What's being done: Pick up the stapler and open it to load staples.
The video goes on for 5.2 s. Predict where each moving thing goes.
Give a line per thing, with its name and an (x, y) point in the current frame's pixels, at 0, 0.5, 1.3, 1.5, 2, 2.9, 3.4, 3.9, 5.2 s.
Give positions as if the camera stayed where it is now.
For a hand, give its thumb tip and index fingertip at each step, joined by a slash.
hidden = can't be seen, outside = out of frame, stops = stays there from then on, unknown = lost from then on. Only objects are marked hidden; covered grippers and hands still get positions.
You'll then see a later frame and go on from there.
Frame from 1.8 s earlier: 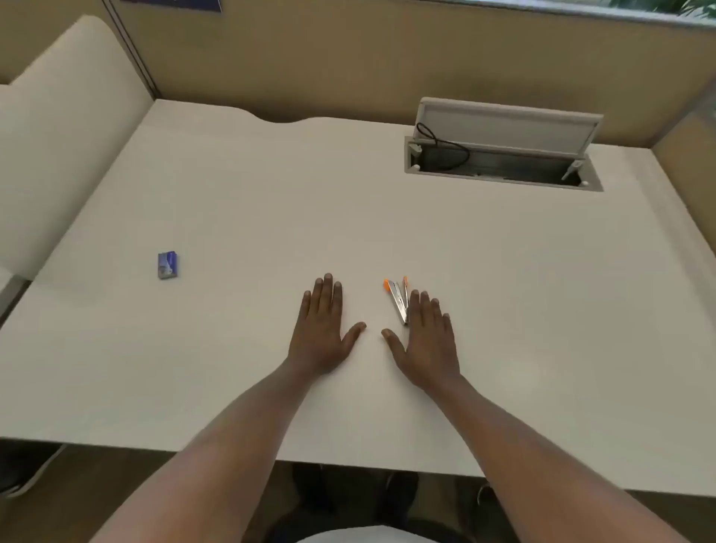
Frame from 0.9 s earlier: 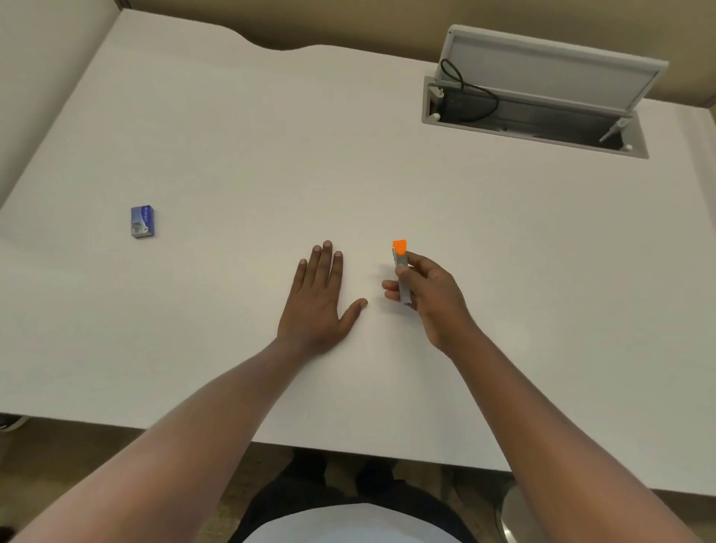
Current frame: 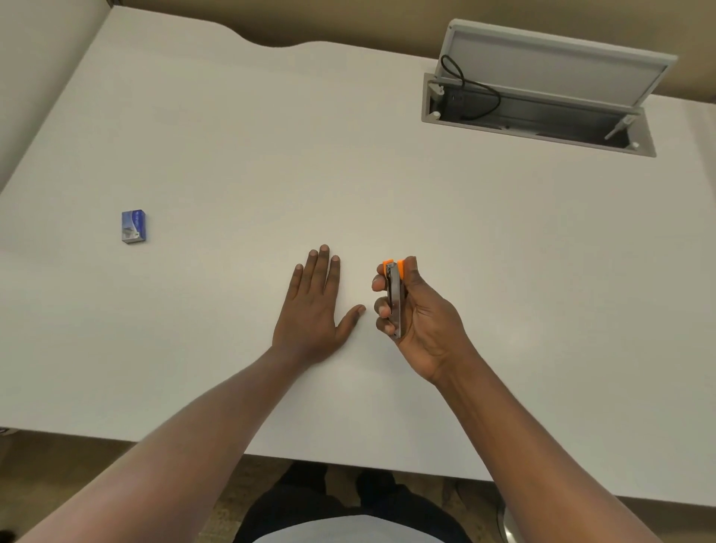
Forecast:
small metal stapler with orange tips: (395, 296) (391, 300) (397, 295) (397, 292) (407, 287) (393, 317) (394, 315) (399, 303) (402, 278)
left hand: (357, 303)/(331, 259) (356, 303)/(332, 258) (390, 269)/(399, 271) (395, 271)/(402, 271) (401, 326)/(406, 310) (385, 286)/(387, 253) (386, 298)/(394, 273) (388, 312)/(404, 308) (330, 248)/(392, 258)
right hand: (406, 257)/(376, 270) (398, 264)/(372, 275) (404, 263)/(379, 264) (404, 264)/(381, 266) (418, 245)/(392, 253) (395, 270)/(371, 256) (399, 267)/(379, 247) (403, 264)/(385, 248) (401, 277)/(391, 269)

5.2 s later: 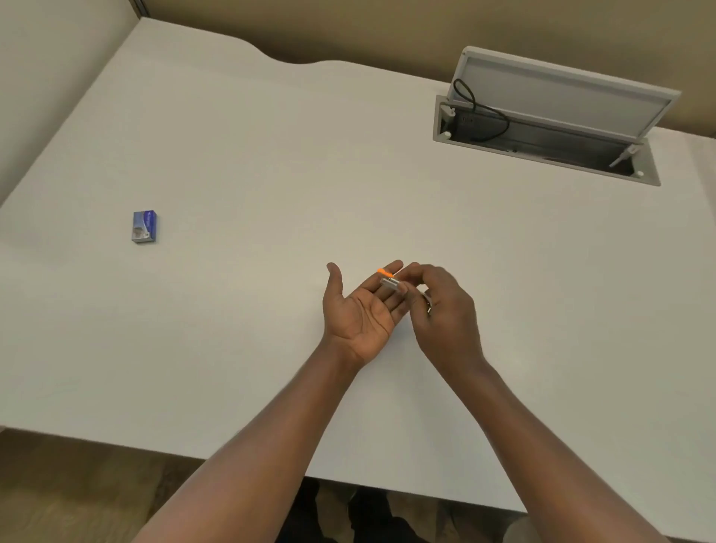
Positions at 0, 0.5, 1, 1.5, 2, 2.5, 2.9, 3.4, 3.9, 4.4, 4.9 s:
small metal stapler with orange tips: (412, 291) (404, 285) (430, 322) (431, 299) (446, 331) (435, 354) (437, 355) (436, 353) (428, 318) (404, 316) (323, 278)
left hand: (341, 258)/(401, 271) (341, 256)/(399, 271) (346, 250)/(381, 254) (338, 266)/(369, 267) (389, 311)/(385, 291) (436, 328)/(407, 282) (420, 317)/(432, 297) (442, 405)/(418, 293) (447, 330)/(439, 307) (421, 316)/(416, 309) (330, 278)/(314, 275)
right hand: (410, 289)/(401, 281) (409, 285)/(405, 284) (430, 303)/(423, 289) (438, 302)/(430, 294) (436, 306)/(423, 299) (432, 320)/(422, 304) (434, 322)/(419, 300) (430, 324)/(419, 304) (452, 308)/(400, 310) (425, 312)/(393, 314) (431, 332)/(430, 309)

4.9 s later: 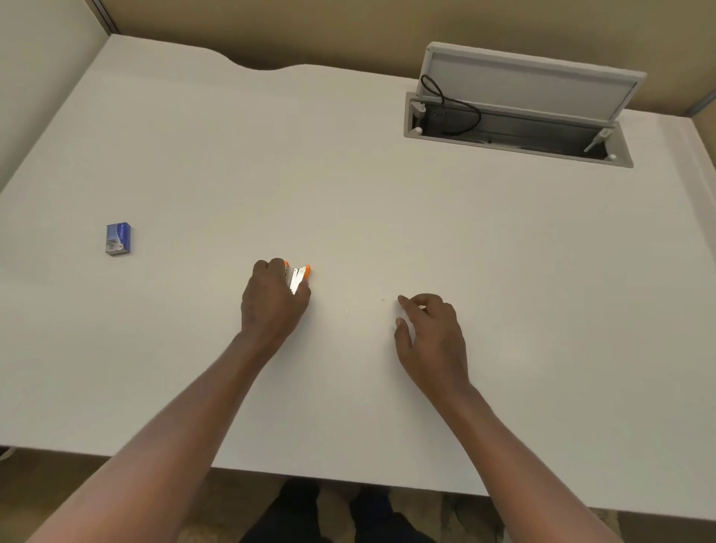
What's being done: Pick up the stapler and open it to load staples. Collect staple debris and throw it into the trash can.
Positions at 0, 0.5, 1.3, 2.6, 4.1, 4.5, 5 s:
small metal stapler with orange tips: (296, 279) (293, 287) (293, 287) (293, 287) (293, 287) (293, 287) (267, 263)
tiny loose staple debris: (384, 299) hidden hidden (364, 300) hidden hidden (301, 265)
left hand: (303, 278)/(288, 276) (333, 336)/(328, 314) (331, 334)/(329, 308) (331, 335)/(329, 311) (332, 334)/(330, 311) (321, 328)/(320, 307) (268, 276)/(262, 276)
right hand: (405, 326)/(404, 303) (376, 333)/(372, 303) (360, 312)/(364, 309) (374, 305)/(378, 309) (376, 295)/(368, 296) (391, 311)/(381, 307) (389, 309)/(381, 305)

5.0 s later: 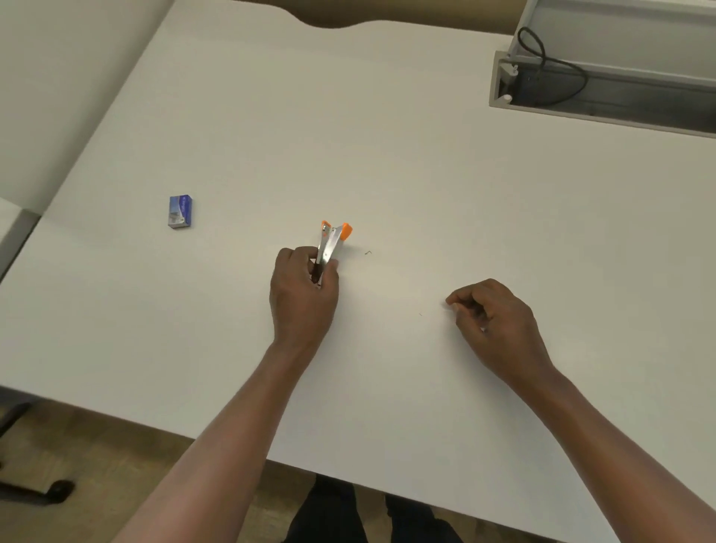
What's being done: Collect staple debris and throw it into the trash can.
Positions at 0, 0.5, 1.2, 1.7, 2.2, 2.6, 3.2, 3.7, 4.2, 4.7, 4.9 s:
small metal stapler with orange tips: (329, 249) (306, 254) stops
tiny loose staple debris: (368, 253) (368, 253) (368, 253) hidden hidden hidden hidden (468, 336) stops
left hand: (328, 263)/(321, 262) (323, 265)/(305, 234) (354, 263)/(358, 260) (360, 257)/(367, 260) (367, 257)/(365, 255) (370, 270)/(369, 272) (446, 320)/(458, 322) (387, 310)/(395, 293) (395, 297)/(406, 283) (406, 285)/(411, 284) (408, 281)/(409, 282)
right hand: (462, 310)/(452, 306) (424, 347)/(429, 316) (446, 318)/(443, 289) (442, 323)/(440, 294) (443, 321)/(440, 294) (445, 307)/(438, 290) (466, 305)/(464, 305) (493, 311)/(461, 303) stops

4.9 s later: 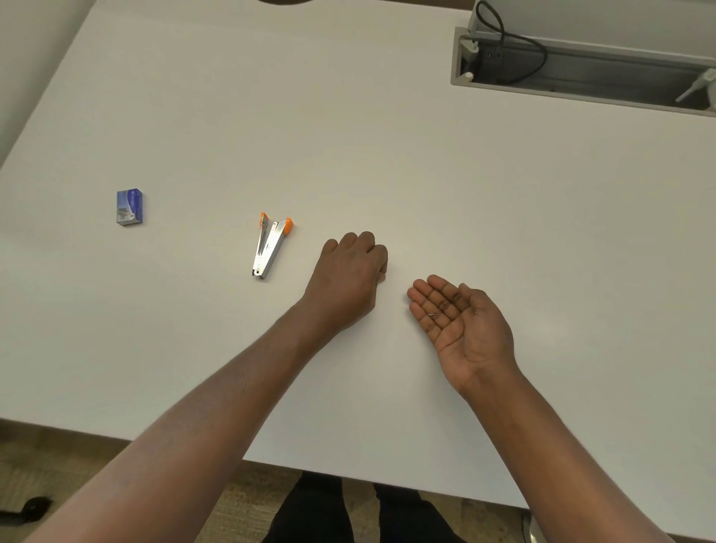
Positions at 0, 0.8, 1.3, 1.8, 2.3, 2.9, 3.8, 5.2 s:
tiny loose staple debris: (433, 316) (428, 306) (422, 295) (437, 302) (489, 328) (607, 414) outside hidden
left hand: (375, 267)/(376, 268) (382, 272)/(379, 272) (409, 286)/(414, 282) (426, 290)/(433, 287) (507, 331)/(518, 328) (489, 405)/(487, 387) outside/(699, 533) outside
right hand: (458, 290)/(427, 284) (463, 274)/(423, 274) (466, 263)/(418, 262) (486, 272)/(438, 268) (544, 312)/(501, 297) (670, 412)/(624, 379) outside outside

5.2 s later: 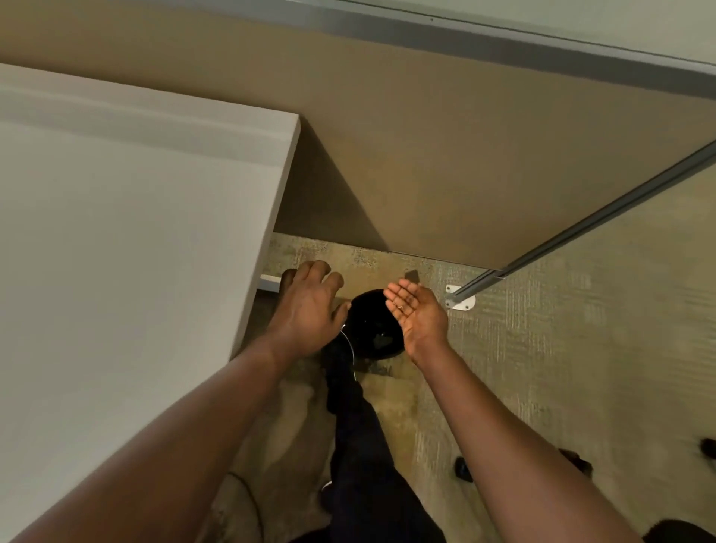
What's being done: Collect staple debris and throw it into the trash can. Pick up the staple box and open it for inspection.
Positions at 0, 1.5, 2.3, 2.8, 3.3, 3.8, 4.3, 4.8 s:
left hand: (346, 301)/(339, 283) (373, 331)/(362, 303) outside outside outside outside unknown
right hand: (414, 286)/(396, 283) (399, 296)/(383, 295) (32, 389)/(52, 328) outside outside outside outside outside

